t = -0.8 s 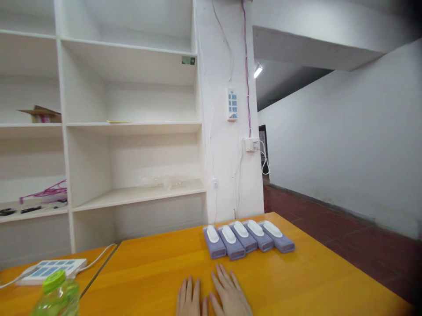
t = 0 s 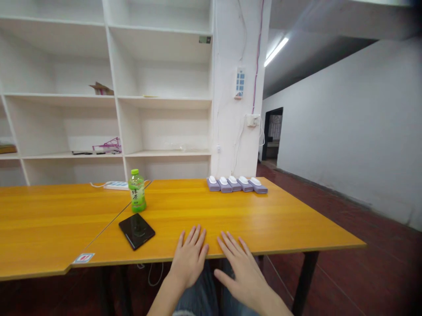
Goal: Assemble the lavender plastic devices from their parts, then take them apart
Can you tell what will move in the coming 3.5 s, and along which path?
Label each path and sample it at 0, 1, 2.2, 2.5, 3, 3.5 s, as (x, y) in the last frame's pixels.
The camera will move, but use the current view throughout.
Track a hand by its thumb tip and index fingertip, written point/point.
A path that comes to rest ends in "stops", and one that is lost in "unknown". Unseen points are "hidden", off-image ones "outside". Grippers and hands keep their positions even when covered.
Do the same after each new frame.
left hand: (208, 248)/(207, 232) (195, 292)/(199, 241) (190, 268)/(203, 230) (190, 266)/(203, 232) (196, 262)/(202, 238) (199, 260)/(199, 246)
right hand: (221, 271)/(218, 240) (246, 286)/(243, 256) (236, 264)/(231, 226) (236, 262)/(231, 227) (235, 261)/(231, 231) (234, 258)/(232, 233)

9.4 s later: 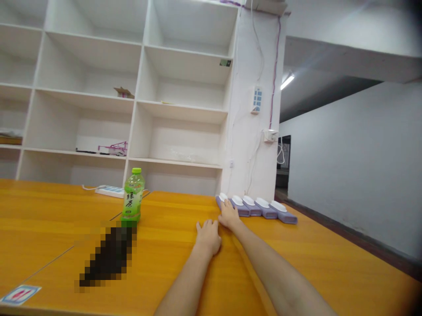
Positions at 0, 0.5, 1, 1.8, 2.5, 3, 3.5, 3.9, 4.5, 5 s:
lavender device body with white oval top: (224, 203) (225, 213) (226, 227) (241, 231) (240, 236) (237, 233) (239, 232) (240, 234) (243, 233) (244, 231)
clear plastic cap: hidden hidden (212, 222) (228, 231) (232, 238) (230, 235) (232, 236) (233, 236) (234, 236) (201, 222)
left hand: (222, 233)/(218, 226) (220, 230)/(215, 222) (208, 225)/(208, 214) (230, 245)/(227, 219) (238, 255)/(229, 227) (238, 250)/(230, 231) (240, 251)/(231, 230) (241, 251)/(230, 229) (239, 249)/(228, 230) (206, 229)/(201, 209)
right hand: (218, 212)/(220, 205) (222, 217)/(223, 219) (225, 225)/(226, 221) (238, 237)/(240, 216) (235, 236)/(233, 221) (234, 228)/(236, 229) (234, 225)/(238, 227) (235, 224)/(239, 226) (237, 222)/(241, 225) (240, 221)/(244, 224)

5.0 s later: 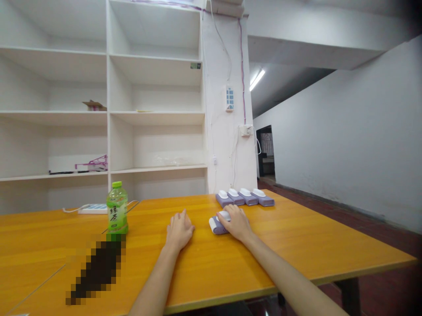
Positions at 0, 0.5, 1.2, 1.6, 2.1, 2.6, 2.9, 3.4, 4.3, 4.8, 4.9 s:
clear plastic cap: (181, 222) (158, 217) stops
left hand: (191, 227)/(186, 210) (187, 223)/(186, 211) (213, 234)/(214, 222) (216, 240)/(218, 223) (213, 240)/(217, 224) (215, 242)/(218, 218) (217, 241)/(218, 223) (220, 235)/(217, 224) (215, 237)/(217, 215) (219, 242)/(221, 222) (217, 238)/(218, 223)

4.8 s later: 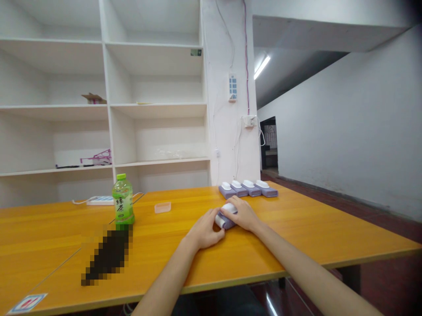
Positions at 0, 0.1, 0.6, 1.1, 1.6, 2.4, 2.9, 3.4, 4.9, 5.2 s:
lavender device body with white oval top: (228, 215) (224, 212) (218, 208) (219, 209) (220, 209) (220, 209) (218, 209) stops
small white roller: (220, 221) (217, 218) (211, 217) (210, 218) (212, 218) (211, 218) (202, 215) (181, 210) (168, 192) (164, 195)
left hand: (222, 230)/(225, 212) (221, 227)/(222, 213) (215, 224)/(212, 215) (214, 224)/(212, 218) (217, 225)/(213, 217) (217, 226)/(212, 216) (201, 219)/(206, 210) (184, 211)/(179, 208) (165, 200)/(168, 194) (159, 201)/(165, 195)
right hand: (222, 209)/(226, 205) (222, 208)/(223, 199) (217, 222)/(223, 196) (218, 224)/(225, 195) unknown

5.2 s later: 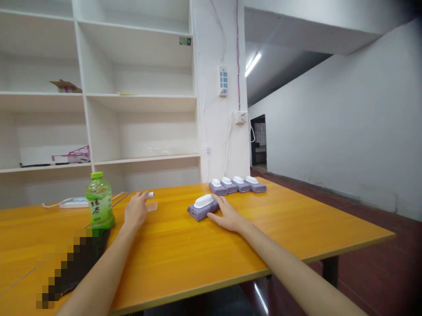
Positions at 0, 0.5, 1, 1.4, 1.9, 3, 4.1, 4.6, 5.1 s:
lavender device body with white oval top: (204, 206) (204, 207) (204, 208) (203, 212) (201, 216) (200, 214) (201, 211) (199, 217) (199, 216)
small white roller: (149, 195) (149, 199) (150, 204) stops
left hand: (143, 202)/(151, 194) (158, 198)/(163, 186) (204, 216)/(200, 197) (201, 209)/(197, 197) (206, 210)/(189, 198) (203, 212)/(193, 199) (209, 221)/(196, 195) (204, 226)/(198, 196) (203, 222)/(196, 195)
right hand: (210, 215)/(212, 195) (210, 216)/(211, 195) (213, 209)/(212, 198) (204, 228)/(207, 208) (202, 233)/(205, 214) (204, 232)/(201, 198) (204, 228)/(199, 202) (202, 237)/(190, 216) (203, 235)/(190, 217)

